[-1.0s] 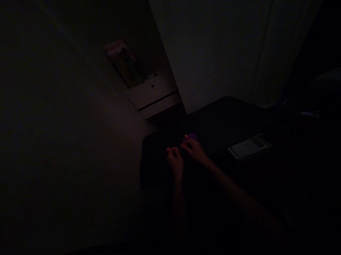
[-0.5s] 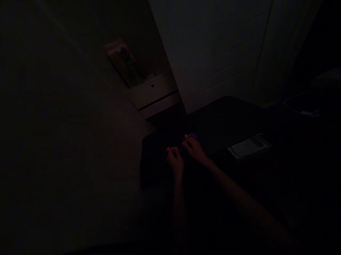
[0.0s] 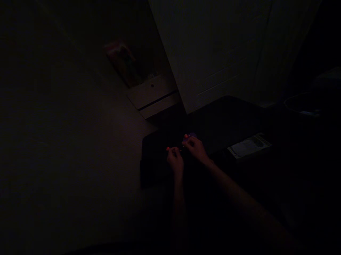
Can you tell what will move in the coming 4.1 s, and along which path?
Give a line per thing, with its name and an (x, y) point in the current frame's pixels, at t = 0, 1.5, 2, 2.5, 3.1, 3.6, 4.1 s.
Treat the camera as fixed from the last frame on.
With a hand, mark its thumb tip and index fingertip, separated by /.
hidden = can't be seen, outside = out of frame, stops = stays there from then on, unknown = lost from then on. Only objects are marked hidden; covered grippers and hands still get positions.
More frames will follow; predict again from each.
right hand: (183, 141)/(186, 145) (179, 144)/(186, 148) (183, 142)/(183, 146) (183, 144)/(180, 143) stops

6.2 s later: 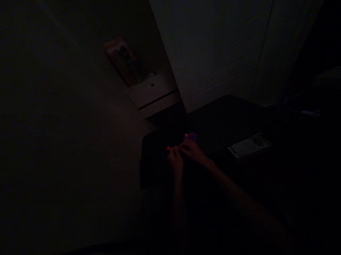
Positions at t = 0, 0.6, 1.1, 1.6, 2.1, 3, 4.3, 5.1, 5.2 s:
right hand: (179, 149)/(178, 149) (182, 146)/(181, 148) (186, 138)/(186, 141) (186, 137)/(186, 141) (186, 138)/(185, 142) (183, 141)/(184, 143) (183, 141)/(185, 145) (182, 145)/(180, 144) (182, 145)/(179, 144)

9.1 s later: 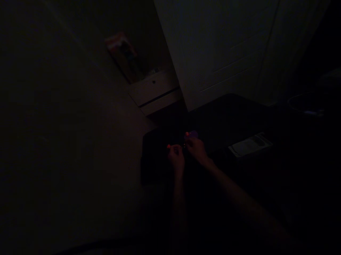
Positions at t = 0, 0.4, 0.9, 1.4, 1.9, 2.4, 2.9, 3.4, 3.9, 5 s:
right hand: (187, 144)/(184, 143) (188, 142)/(185, 142) (181, 146)/(178, 146) (181, 146)/(180, 147) (182, 146)/(181, 146) (183, 145)/(183, 146) (183, 144)/(182, 145) (187, 137)/(186, 139) (189, 135)/(187, 141) (184, 141)/(185, 142)

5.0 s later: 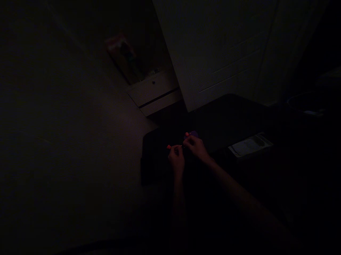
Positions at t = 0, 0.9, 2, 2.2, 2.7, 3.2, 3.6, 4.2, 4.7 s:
right hand: (184, 141)/(184, 143) (182, 142)/(185, 144) (182, 143)/(185, 145) (181, 143)/(185, 145) (182, 143)/(181, 144) (181, 144)/(180, 146) (182, 143)/(181, 144) (184, 143)/(182, 142) (181, 144)/(177, 144)

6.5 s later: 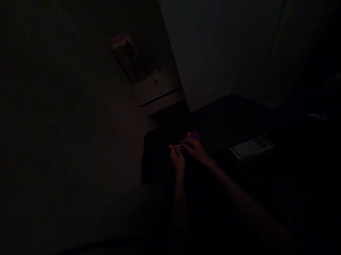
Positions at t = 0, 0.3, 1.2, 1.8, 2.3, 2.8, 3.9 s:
right hand: (182, 144)/(180, 144) (181, 145)/(179, 147) (188, 136)/(187, 139) (186, 138)/(187, 141) (187, 137)/(188, 140) (191, 134)/(190, 138) (185, 139)/(185, 141)

